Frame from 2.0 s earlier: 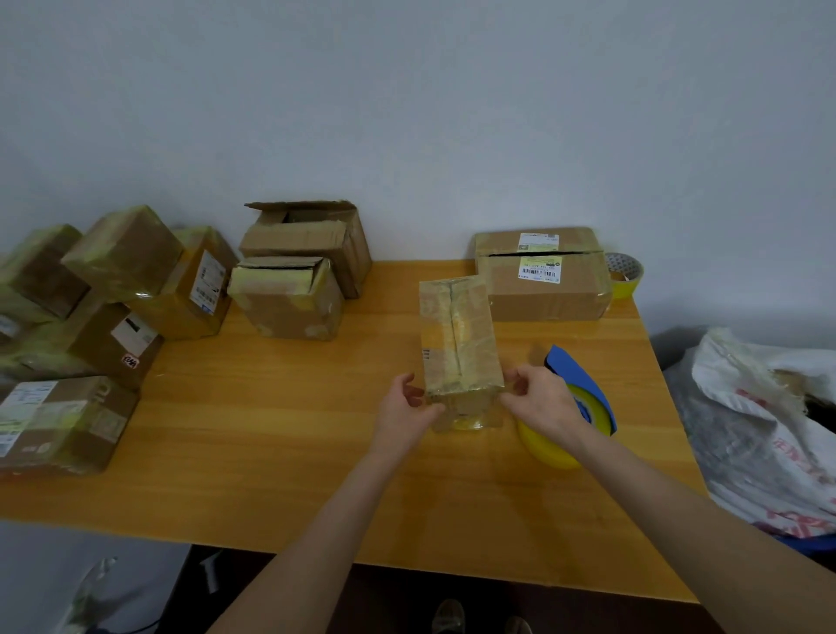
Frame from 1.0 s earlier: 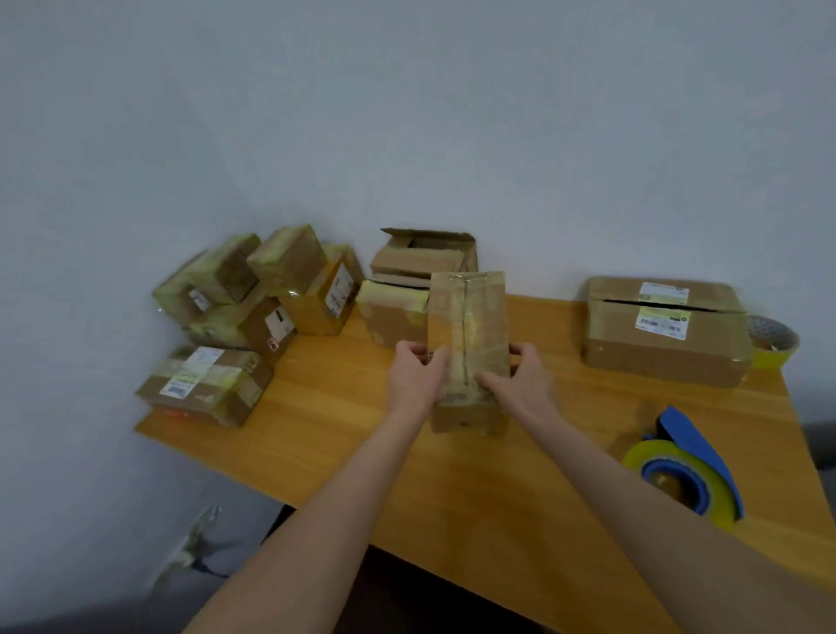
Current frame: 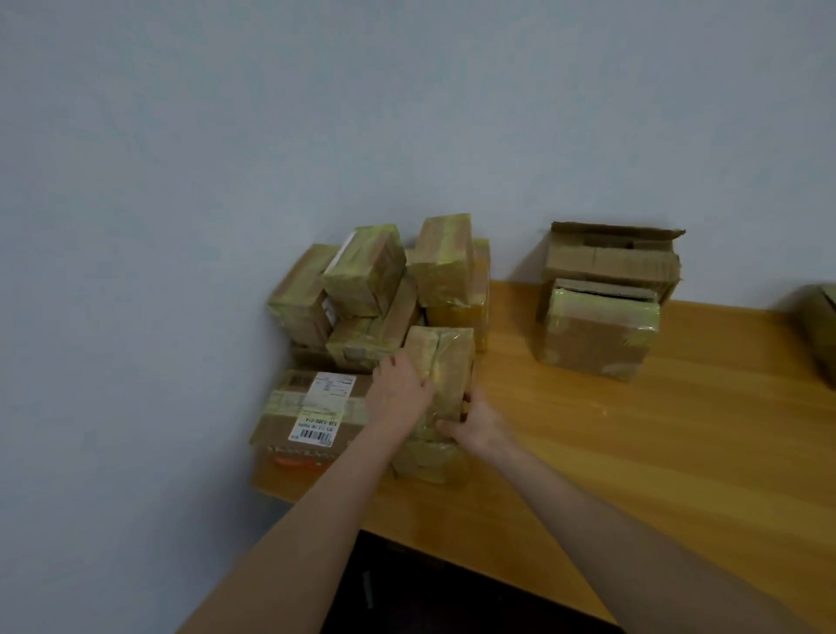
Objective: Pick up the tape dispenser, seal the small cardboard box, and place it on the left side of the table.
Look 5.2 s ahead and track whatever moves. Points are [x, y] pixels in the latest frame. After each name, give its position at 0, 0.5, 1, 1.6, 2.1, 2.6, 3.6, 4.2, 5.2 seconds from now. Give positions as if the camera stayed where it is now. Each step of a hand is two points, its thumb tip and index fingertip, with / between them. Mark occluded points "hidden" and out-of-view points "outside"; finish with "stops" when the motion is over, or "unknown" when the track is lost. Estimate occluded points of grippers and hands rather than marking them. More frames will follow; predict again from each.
long taped cardboard box: [438, 392] [421, 401] stops
small cardboard box with yellowish tape: [600, 329] [600, 329] [617, 326] outside outside outside outside outside outside
left hand: [427, 376]/[402, 350] [564, 317]/[538, 291] [600, 301]/[555, 289] [814, 378]/[774, 364] outside outside outside outside [834, 397]/[831, 407]
right hand: [434, 422]/[461, 393] [608, 333]/[638, 319] [647, 312]/[667, 308] outside outside outside outside outside outside

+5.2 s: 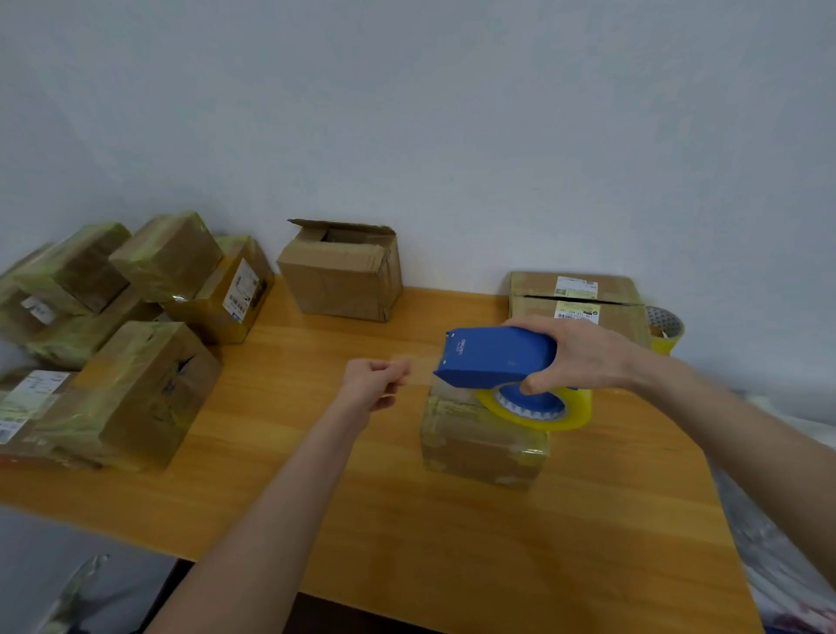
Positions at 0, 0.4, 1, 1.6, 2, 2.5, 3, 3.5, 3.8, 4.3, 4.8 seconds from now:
small cardboard box with yellowish tape: [483, 437] [483, 437] [493, 439] [498, 433] [490, 423] [477, 419] [472, 412] [475, 411] [472, 408] [476, 406] [476, 414]
blue tape dispenser with yellow roll: [515, 376] [522, 383] [518, 385] [581, 399] [600, 423] [602, 417] [612, 448] [611, 453] [614, 454] [606, 458] [611, 468]
left hand: [409, 363]/[408, 372] [418, 394]/[422, 405] [468, 438]/[457, 386] [458, 426]/[459, 374] [451, 426]/[450, 375] [468, 428]/[479, 381] [532, 454]/[535, 388] [526, 453]/[534, 394] [522, 453]/[533, 394] [531, 447]/[526, 382] [476, 393]/[416, 362]
right hand: [521, 385]/[495, 331] [523, 391]/[496, 343] [505, 391]/[487, 336] [568, 403]/[544, 367] [605, 442]/[569, 387] [596, 433]/[573, 378] [607, 472]/[589, 411] [607, 476]/[585, 425] [596, 463]/[583, 434] [591, 446]/[594, 434] [552, 407]/[564, 406]

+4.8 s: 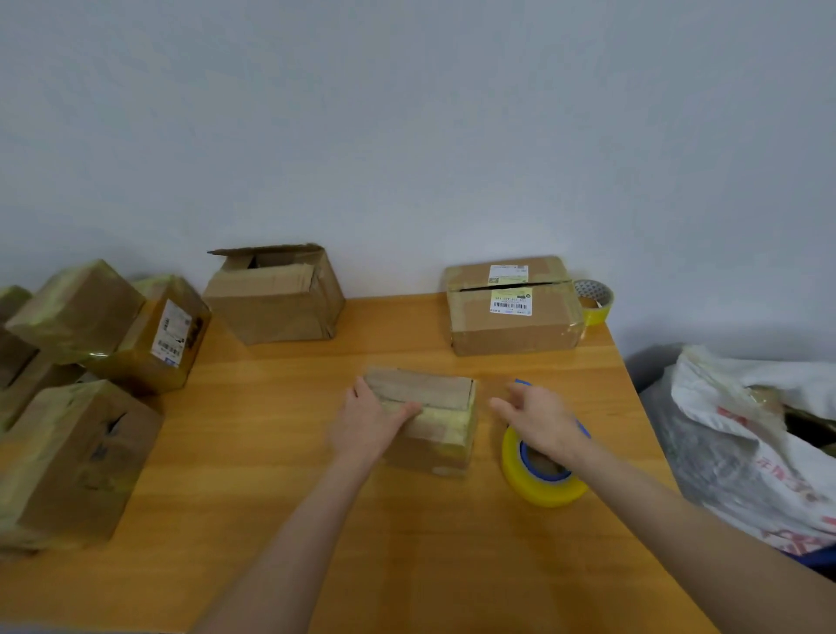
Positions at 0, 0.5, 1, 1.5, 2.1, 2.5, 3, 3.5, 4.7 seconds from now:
small cardboard box with yellowish tape: [421, 418] [418, 423] [424, 410] [417, 400] [419, 397] [410, 398] stops
blue tape dispenser with yellow roll: [545, 451] [545, 451] [546, 444] [528, 443] [523, 406] [491, 413] [482, 418] [523, 426] [490, 446]
left hand: [417, 398]/[356, 376] [420, 399]/[384, 365] [464, 447]/[440, 385] [419, 451]/[428, 392] [417, 405]/[418, 370] [426, 391]/[437, 397] [423, 404]/[426, 406] [358, 413]/[363, 422] [407, 433]/[424, 390]
right hand: [491, 398]/[506, 393] [457, 405]/[467, 413] [545, 446]/[568, 426] [522, 443]/[539, 417] [532, 434]/[527, 386] [514, 448]/[489, 388] [499, 454]/[476, 381] [543, 453]/[511, 395] [497, 482]/[487, 424]

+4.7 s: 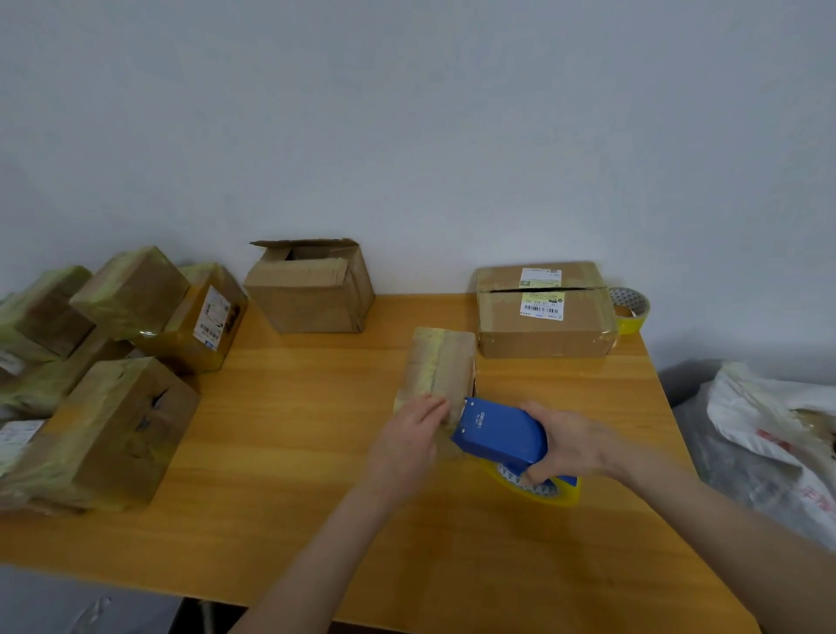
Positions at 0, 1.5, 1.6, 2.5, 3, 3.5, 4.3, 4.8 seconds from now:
blue tape dispenser with yellow roll: [516, 446] [535, 443] [541, 447] [567, 442] stops
left hand: [432, 427]/[451, 387] [427, 447]/[451, 392] [428, 447]/[451, 391] [433, 398]/[400, 379] [417, 407]/[407, 391] [419, 421]/[409, 402] [426, 418]/[414, 402] [436, 421]/[418, 362]
right hand: [521, 482]/[512, 425] [522, 456]/[511, 419] [522, 459]/[512, 422] [476, 403]/[497, 389] [475, 404]/[483, 405] [476, 423]/[486, 383] [473, 420]/[473, 391] [491, 391]/[495, 370]

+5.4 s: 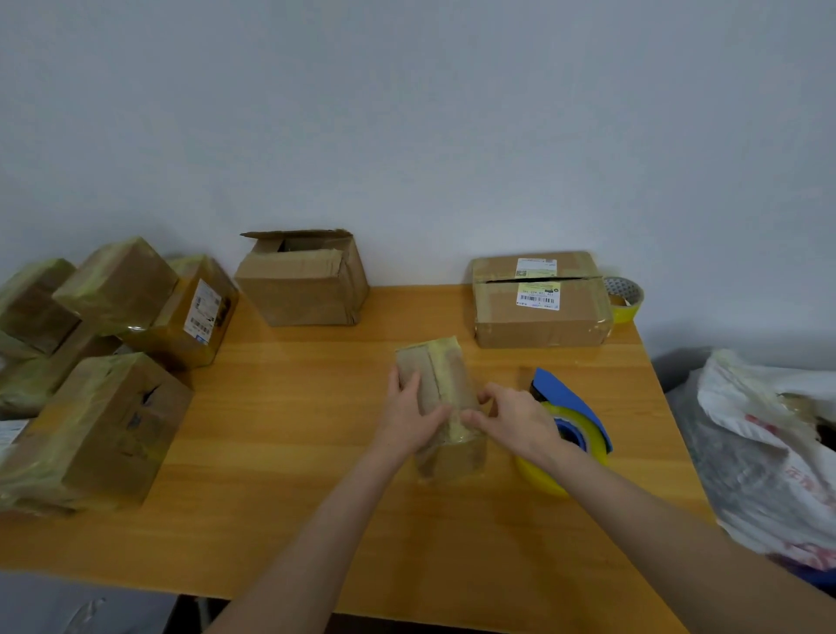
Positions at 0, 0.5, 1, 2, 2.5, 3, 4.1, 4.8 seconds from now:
blue tape dispenser with yellow roll: [567, 430] [558, 433] [554, 424] [513, 392] [511, 392] [516, 391] [515, 391] [528, 396]
left hand: [452, 402]/[414, 366] [465, 449]/[463, 386] [459, 453]/[460, 393] [452, 376]/[458, 385] [455, 390]/[458, 392] [457, 379]/[462, 389] [453, 376]/[453, 379] [419, 382]/[423, 386]
right hand: [457, 409]/[478, 404] [569, 436]/[592, 440] [541, 441]/[563, 402] [531, 420]/[509, 362] [531, 417]/[508, 361] [534, 416]/[512, 358] [521, 405]/[514, 356] [542, 397]/[522, 353]

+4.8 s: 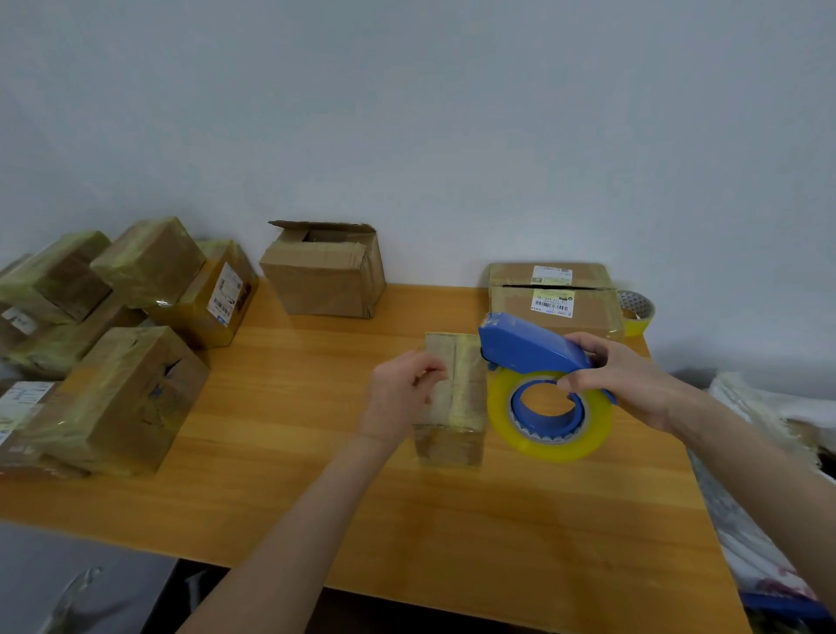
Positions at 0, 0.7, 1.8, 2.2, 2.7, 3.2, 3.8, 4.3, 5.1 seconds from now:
blue tape dispenser with yellow roll: [545, 387] [540, 388] [525, 394] [561, 433] [539, 440] [547, 440] [547, 445] [574, 437] [557, 428]
left hand: [437, 370]/[442, 374] [473, 366]/[477, 387] [443, 373]/[441, 386] [386, 407]/[383, 421] [408, 417]/[403, 428] [466, 446]/[475, 397] [459, 454]/[477, 400] [461, 453]/[478, 400] [418, 404]/[402, 382]
right hand: [557, 391]/[539, 349] [561, 408]/[532, 357] [538, 424]/[523, 361] [576, 460]/[555, 408] [560, 477]/[539, 426] [553, 470]/[533, 404] [546, 464]/[519, 410] [557, 444]/[555, 410] [488, 388]/[507, 379]

